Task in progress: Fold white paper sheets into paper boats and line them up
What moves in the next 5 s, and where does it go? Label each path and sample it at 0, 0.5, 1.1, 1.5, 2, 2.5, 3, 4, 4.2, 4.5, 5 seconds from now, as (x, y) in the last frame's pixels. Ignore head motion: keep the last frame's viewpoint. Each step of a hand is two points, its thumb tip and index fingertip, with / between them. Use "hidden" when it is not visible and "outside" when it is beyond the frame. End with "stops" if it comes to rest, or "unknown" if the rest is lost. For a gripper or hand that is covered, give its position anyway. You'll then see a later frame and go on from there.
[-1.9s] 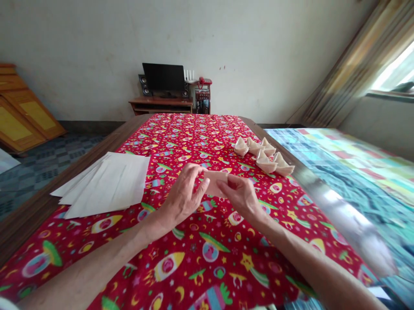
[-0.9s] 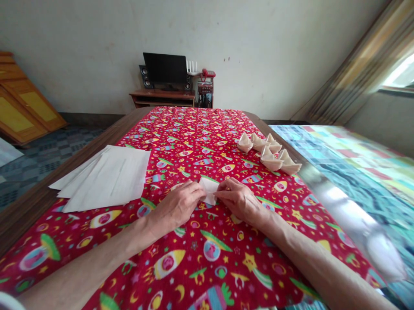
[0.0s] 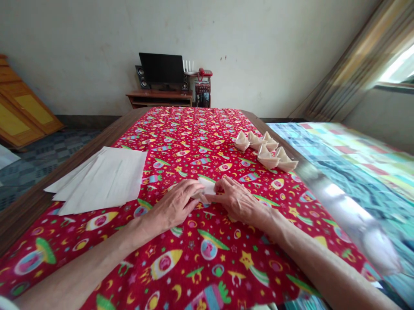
left hand: (197, 198)/(206, 192) (203, 193)/(203, 197) (202, 198)/(207, 197) (200, 199)/(204, 198) (196, 190)/(195, 194) (195, 189)/(190, 195) (192, 196)/(209, 186) (187, 206)/(199, 195) (184, 205)/(194, 197) (188, 198)/(198, 188) (197, 188)/(205, 180)
right hand: (222, 205)/(202, 198) (222, 204)/(202, 199) (216, 201)/(208, 198) (216, 203)/(207, 195) (210, 185)/(211, 190) (208, 184)/(215, 186) (207, 184)/(215, 186) (222, 192)/(220, 194) (221, 190)/(220, 191) (208, 189)/(206, 187) (209, 185)/(207, 190)

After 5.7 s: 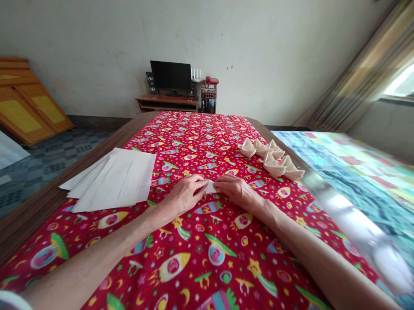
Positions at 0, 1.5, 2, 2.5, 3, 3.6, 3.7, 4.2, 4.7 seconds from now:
folded white paper boat: (209, 187) (210, 183) (210, 187) (211, 194) stops
left hand: (205, 190)/(211, 185) (213, 187)/(207, 167) (205, 188)/(214, 168) (204, 190)/(213, 189) (207, 201)/(213, 200) (200, 211)/(217, 210) (201, 207)/(218, 205) (208, 196)/(209, 198) (208, 193)/(204, 197)
right hand: (217, 189)/(214, 193) (218, 184)/(220, 190) (214, 188)/(215, 190) (218, 193)/(216, 193) (223, 200)/(216, 195) (226, 210)/(214, 205) (225, 206)/(215, 203) (221, 198)/(217, 201) (219, 196)/(221, 198)

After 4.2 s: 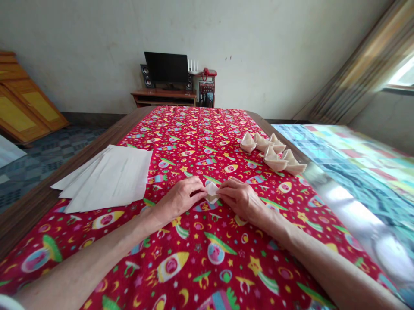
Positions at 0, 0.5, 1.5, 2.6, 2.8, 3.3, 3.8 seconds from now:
folded white paper boat: (212, 192) (211, 193) (211, 186) (209, 195) (208, 193) (207, 196) (205, 197)
left hand: (207, 193)/(207, 195) (207, 190)/(203, 194) (203, 190)/(198, 191) (205, 197)/(205, 198) (203, 196)/(202, 198) (200, 193)/(197, 197) (199, 194)/(196, 200)
right hand: (220, 195)/(216, 197) (218, 192)/(220, 195) (219, 190)/(222, 194) (218, 195)/(218, 200) (214, 198)/(216, 201) (213, 192)/(216, 195) (211, 192)/(215, 196)

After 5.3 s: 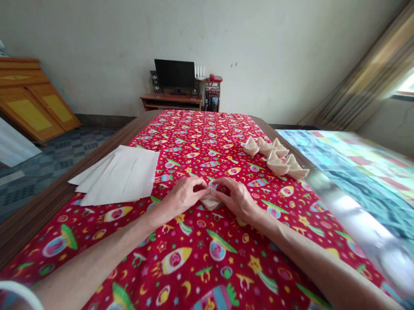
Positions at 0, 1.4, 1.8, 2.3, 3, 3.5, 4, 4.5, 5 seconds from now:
folded white paper boat: (210, 200) (211, 184) (212, 186) (213, 186) (215, 187) (215, 187) (212, 186) (212, 193) (210, 183)
left hand: (209, 190)/(209, 192) (194, 179)/(194, 180) (193, 181)/(193, 183) (198, 186)/(213, 179) (197, 201)/(218, 190) (188, 200)/(208, 190) (189, 191)/(202, 186) (190, 190)/(203, 185) (195, 183)/(198, 164)
right hand: (213, 193)/(213, 189) (229, 181)/(228, 183) (230, 183)/(230, 185) (230, 183)/(228, 186) (220, 195)/(216, 191) (230, 196)/(228, 199) (227, 190)/(226, 182) (220, 201)/(225, 192) (225, 194)/(228, 197)

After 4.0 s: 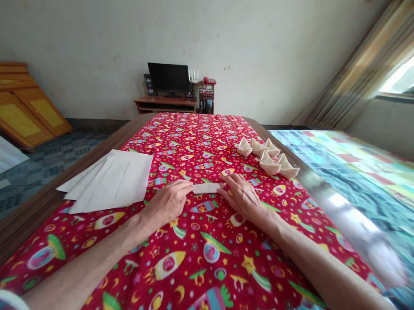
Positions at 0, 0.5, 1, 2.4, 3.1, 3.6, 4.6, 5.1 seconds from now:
folded white paper boat: (206, 188) (206, 195) (204, 185) (210, 197) (210, 189) (258, 153) (267, 157) (265, 157)
left hand: (183, 193)/(196, 187) (184, 192)/(197, 187) (189, 185)/(191, 166) (209, 196)/(209, 195) (208, 192)/(212, 190) (207, 197)/(213, 192) (206, 198)/(214, 197) (206, 200)/(214, 198)
right hand: (221, 191)/(220, 183) (214, 202)/(219, 193) (219, 195)/(221, 198) (217, 194)/(220, 201) (217, 190)/(213, 189) (263, 155)/(259, 153) (274, 157)/(273, 162) (277, 149)/(276, 155)

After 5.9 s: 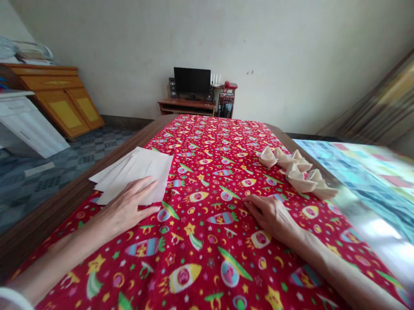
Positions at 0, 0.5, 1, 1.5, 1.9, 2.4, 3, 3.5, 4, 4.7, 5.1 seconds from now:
white paper sheet: (149, 176) (164, 178) (225, 190) (227, 195) (228, 198) (226, 194) stops
left hand: (160, 206)/(159, 182) (172, 195)/(178, 194) (241, 224)/(239, 220) (207, 205)/(216, 204) (207, 209)/(205, 215) (207, 197)/(199, 204) (224, 205)/(232, 193) (228, 214)/(236, 199) (228, 215)/(237, 204) (216, 223)/(224, 205) (213, 229)/(222, 209)
right hand: (247, 204)/(245, 207) (247, 204)/(247, 209) (243, 217)/(233, 212) (250, 215)/(241, 213) (250, 214)/(247, 218) (241, 194)/(248, 205) (240, 192)/(245, 201) (241, 192)/(244, 201) (243, 191)/(247, 199) (241, 229)/(236, 209) (242, 225)/(237, 210)

